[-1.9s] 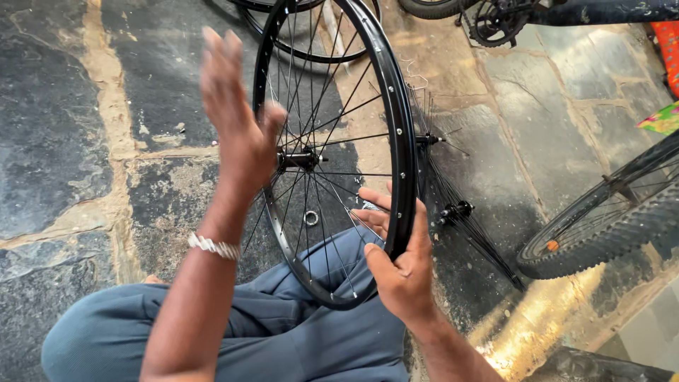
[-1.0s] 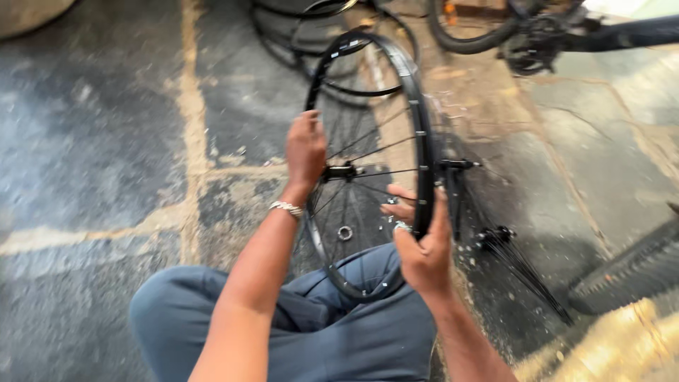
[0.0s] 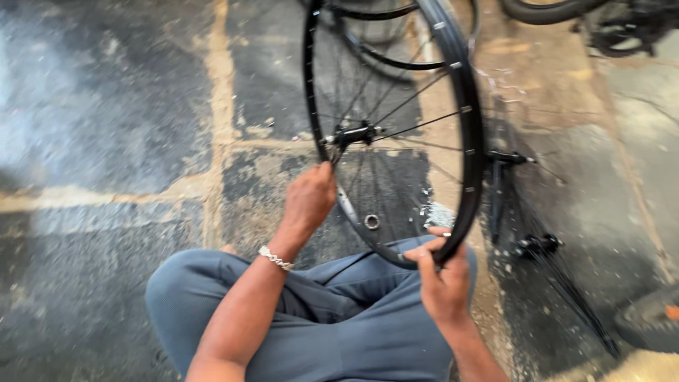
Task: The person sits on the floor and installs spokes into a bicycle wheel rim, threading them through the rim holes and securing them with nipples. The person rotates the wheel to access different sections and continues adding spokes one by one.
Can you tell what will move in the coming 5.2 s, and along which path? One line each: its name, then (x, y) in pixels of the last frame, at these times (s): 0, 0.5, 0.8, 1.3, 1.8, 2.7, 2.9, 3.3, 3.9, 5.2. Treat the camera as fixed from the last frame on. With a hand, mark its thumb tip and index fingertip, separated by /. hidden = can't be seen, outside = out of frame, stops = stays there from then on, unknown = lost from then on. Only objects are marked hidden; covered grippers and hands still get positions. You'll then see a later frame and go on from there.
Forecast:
black spoked bicycle wheel: (371, 132) (363, 133) (366, 139) (364, 139) (369, 141) (382, 172) (379, 168) (385, 154) (377, 157) (377, 171)
left hand: (333, 173)/(327, 175) (371, 189)/(375, 202) (374, 192)/(381, 201) (345, 154)/(340, 155) (358, 165)/(355, 163) (365, 268)/(369, 256) (371, 269)/(376, 263) (390, 276)/(389, 272) (402, 267)/(408, 250) (415, 237)/(427, 238)
right hand: (423, 250)/(416, 252) (416, 243)/(414, 241) (404, 253)/(403, 246) (394, 250)/(395, 249) (396, 251)/(395, 251) (395, 301)/(409, 273) (423, 312)/(435, 285) (434, 204)/(432, 192) (430, 215)/(430, 209) (495, 205)/(490, 198)

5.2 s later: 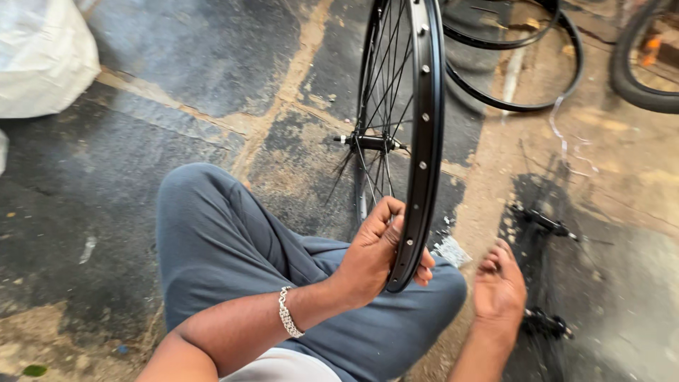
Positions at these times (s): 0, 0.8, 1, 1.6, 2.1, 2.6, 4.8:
black spoked bicycle wheel: (387, 141) (379, 146) (378, 147) (395, 150) (393, 156) (384, 151) (384, 144)
small silver spoke nipple: hidden (470, 197) (470, 200) (458, 277) (420, 284) (392, 268) hidden
left hand: (396, 215)/(409, 225) (414, 256)/(409, 251) (404, 243)/(402, 240) (418, 248)/(428, 254) (401, 253)/(410, 256) (396, 256)/(403, 258) (402, 199)/(415, 211)
right hand: (502, 249)/(500, 241) (464, 198)/(466, 190) (464, 198)/(468, 193) (466, 285)/(467, 270) (418, 291)/(433, 287) (392, 272)/(404, 268) unknown

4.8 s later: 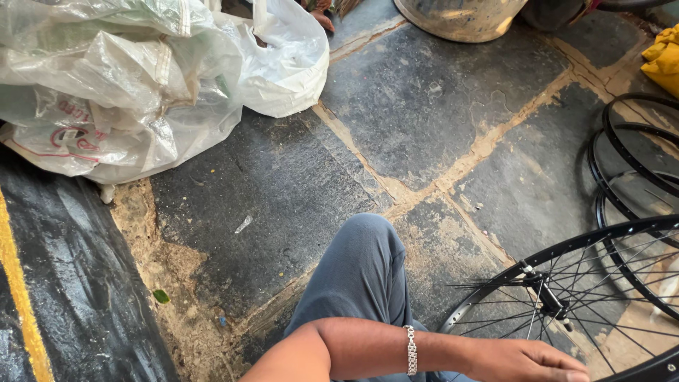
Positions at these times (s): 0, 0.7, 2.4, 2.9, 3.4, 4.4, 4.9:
black spoked bicycle wheel: (568, 308) (566, 314) (563, 284) (546, 283) (580, 296) (610, 330) (617, 338)
left hand: (575, 377)/outside (547, 372)/outside (574, 355)/(580, 369) outside/(586, 379) outside outside outside

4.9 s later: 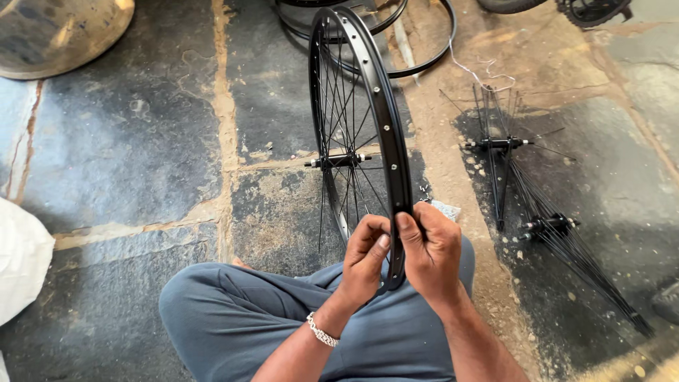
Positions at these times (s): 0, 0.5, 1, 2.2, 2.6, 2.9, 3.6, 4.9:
black spoked bicycle wheel: (350, 157) (351, 158) (350, 164) (323, 179) (291, 173) (285, 176) (281, 178) (281, 180)
small silver spoke nipple: hidden hidden hidden hidden hidden (418, 295) (303, 236) hidden
left hand: (388, 237)/(391, 232) (395, 219)/(400, 214) (388, 236)/(398, 231) (334, 233)/(350, 234) (309, 210)/(328, 210) (302, 221)/(320, 223) (303, 221)/(320, 222) (338, 207)/(352, 205)
right hand: (401, 214)/(407, 233) (403, 228)/(407, 231) (440, 326)/(441, 324) (432, 381)/outside (435, 334)/(427, 334) (427, 302)/(421, 290) (309, 245)/(309, 229) (339, 211)/(350, 158)

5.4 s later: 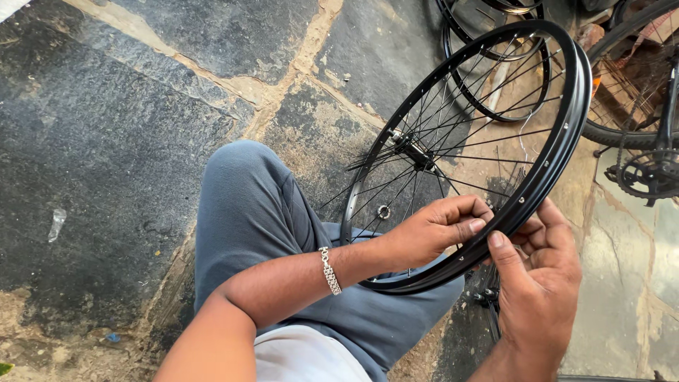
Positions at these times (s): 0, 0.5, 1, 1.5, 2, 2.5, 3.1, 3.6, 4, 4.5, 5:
black spoked bicycle wheel: (437, 155) (439, 155) (438, 156) (435, 156) (437, 144) (432, 136) stops
left hand: (483, 224)/(485, 233) (478, 222)/(485, 228) (478, 221)/(482, 226) (482, 226)/(484, 221) (509, 217)/(511, 213) (507, 215)/(514, 209) (515, 212)/(520, 205) (515, 215)/(519, 201) (514, 213)/(526, 202) (521, 218)/(531, 206) (519, 220)/(530, 209)
right hand: (497, 234)/(531, 194) (493, 232)/(531, 190) (495, 233)/(514, 193) (498, 232)/(517, 197) (535, 229)/(557, 197) (540, 234)/(560, 209) (542, 223)/(550, 208) (538, 220)/(554, 209) (547, 222)/(531, 212) stops

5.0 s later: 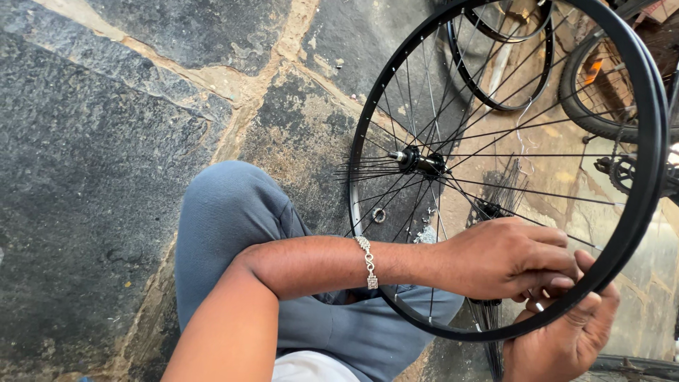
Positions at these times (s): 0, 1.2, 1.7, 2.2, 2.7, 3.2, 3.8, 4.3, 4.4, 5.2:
black spoked bicycle wheel: (451, 164) (447, 165) (449, 167) (459, 174) (458, 175) (458, 174) (460, 173) (459, 174) (459, 175) (462, 181)
small silver spoke nipple: hidden (575, 286) (575, 287) (566, 293) (562, 297) (563, 299) (565, 295) (566, 292) (564, 294) (549, 298)
left hand: (561, 287)/(574, 273) (562, 293)/(572, 275) (556, 285)/(569, 268) (555, 295)/(572, 280) (549, 298)/(561, 289) (551, 300)/(567, 287) (556, 295)/(562, 288) (555, 294)/(568, 284) (553, 295)/(565, 285) (535, 296)/(541, 291)
right hand: (597, 293)/(576, 269) (593, 290)/(592, 275) (590, 295)/(592, 283) (592, 310)/(608, 305) (594, 321)/(587, 306) (588, 311)/(594, 308) (600, 323)/(579, 301) (591, 307)/(591, 299) (591, 305)/(591, 299) (567, 311)/(566, 306)

